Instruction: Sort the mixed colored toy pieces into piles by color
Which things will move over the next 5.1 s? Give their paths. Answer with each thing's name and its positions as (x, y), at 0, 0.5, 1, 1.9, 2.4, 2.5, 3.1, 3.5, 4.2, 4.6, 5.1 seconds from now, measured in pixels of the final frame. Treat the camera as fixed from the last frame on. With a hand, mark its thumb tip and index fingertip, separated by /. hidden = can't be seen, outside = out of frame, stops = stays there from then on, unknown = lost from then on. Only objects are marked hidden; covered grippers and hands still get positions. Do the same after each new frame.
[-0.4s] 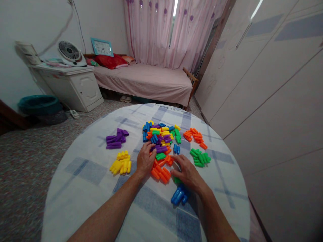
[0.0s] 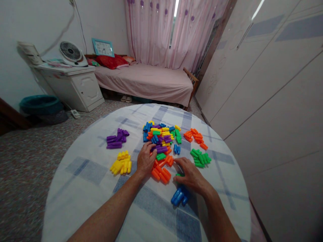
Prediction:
green toy piece: (179, 177) (185, 167) (205, 155) hidden hidden hidden hidden hidden hidden hidden hidden
green toy piece: (161, 157) (161, 157) (161, 157) (161, 157) (161, 157) (161, 157) (161, 157) (165, 162) stops
orange toy piece: (170, 161) (170, 161) (170, 161) (170, 161) (170, 160) (170, 160) (170, 161) (174, 162) (176, 161) stops
right hand: (177, 175)/(173, 162) (186, 170)/(182, 165) (204, 154)/(204, 149) (184, 158)/(181, 153) (173, 165)/(171, 160) (174, 165)/(171, 159) (171, 165)/(169, 156) (175, 166)/(171, 157) (178, 164)/(175, 155) (179, 163)/(177, 155) (177, 165)/(175, 156)

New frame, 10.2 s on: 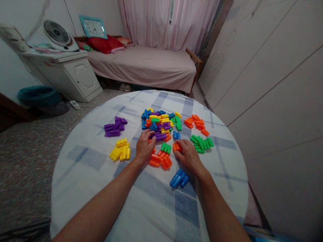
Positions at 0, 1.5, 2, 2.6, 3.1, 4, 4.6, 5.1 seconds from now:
orange toy piece: (176, 147) (176, 147) (176, 147) (177, 147) (176, 147) (176, 147) (196, 136) (197, 127)
right hand: (176, 150)/(175, 142) (176, 150)/(175, 142) (176, 150)/(175, 142) (176, 150)/(175, 141) (177, 150)/(174, 141) (176, 150)/(175, 142) (194, 138)/(197, 130) (196, 130)/(199, 125)

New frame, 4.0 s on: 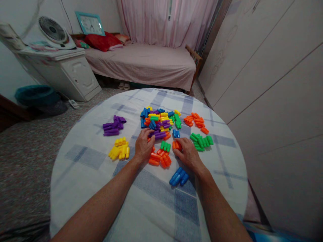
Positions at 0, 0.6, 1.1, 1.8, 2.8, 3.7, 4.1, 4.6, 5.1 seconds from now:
orange toy piece: (176, 145) (195, 134) (197, 126) stops
green toy piece: (178, 124) (178, 124) (178, 124) (178, 124) (176, 120) (166, 140) (161, 138) (164, 138) (153, 131)
green toy piece: (177, 118) (177, 118) (177, 118) (177, 118) hidden (175, 140) (172, 140) (175, 137) (191, 140)
left hand: (153, 136)/(155, 131) (154, 135)/(155, 131) (154, 136)/(155, 131) (154, 135)/(155, 131) (154, 135)/(156, 131) (160, 138)/(161, 132) (158, 137)/(158, 132) (163, 140)/(163, 135) (154, 132)/(152, 129)
right hand: (176, 148)/(174, 140) (193, 136)/(196, 128) (196, 128)/(198, 123) (215, 137)/(215, 135) (175, 123)/(178, 118) (170, 136)/(168, 133) (168, 139)/(166, 134) (172, 135)/(171, 133) unknown

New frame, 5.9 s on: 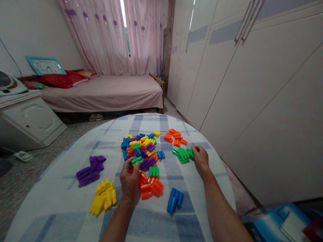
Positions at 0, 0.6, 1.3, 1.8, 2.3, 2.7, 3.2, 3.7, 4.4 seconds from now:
green toy piece: (154, 171) (154, 171) (154, 171) (154, 171) (154, 171) (153, 171) (191, 145) (194, 149) hidden
green toy piece: (137, 161) (143, 162) (159, 154) (187, 149) (185, 150) (185, 150) hidden hidden hidden
left hand: (138, 162)/(136, 158) (142, 164)/(140, 160) (142, 165)/(143, 163) (132, 164)/(129, 158) unknown
right hand: (194, 148)/(192, 148) (162, 156)/(159, 151) (161, 159)/(158, 149) (187, 149)/(186, 146) (159, 167)/(157, 161) (152, 176)/(150, 168) (189, 146)/(191, 142) (192, 147)/(194, 145) (175, 145)/(180, 140)

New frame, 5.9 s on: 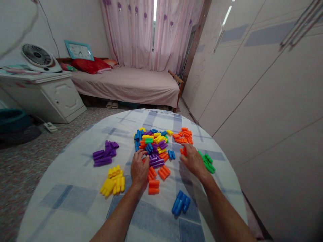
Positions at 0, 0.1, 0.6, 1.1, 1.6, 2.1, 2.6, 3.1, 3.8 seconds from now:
orange toy piece: (184, 152) (186, 142) (182, 136) (184, 139) (184, 139) hidden hidden hidden hidden
orange toy piece: (164, 173) (164, 173) (164, 173) (164, 172) (168, 168) (191, 139) stops
left hand: (147, 156)/(148, 153) (147, 156)/(148, 153) (147, 156)/(148, 153) (147, 156)/(148, 153) (147, 156)/(148, 153) (147, 156)/(149, 153) (147, 156)/(148, 153) (146, 158)/(149, 153) (143, 138)/(147, 134)
right hand: (183, 155)/(181, 145) (186, 146)/(184, 138) (182, 140)/(180, 134) (166, 177)/(165, 169) (170, 172)/(168, 165) (189, 141)/(192, 138) (178, 152)/(176, 149) (176, 158)/(172, 158) (176, 158)/(172, 157)

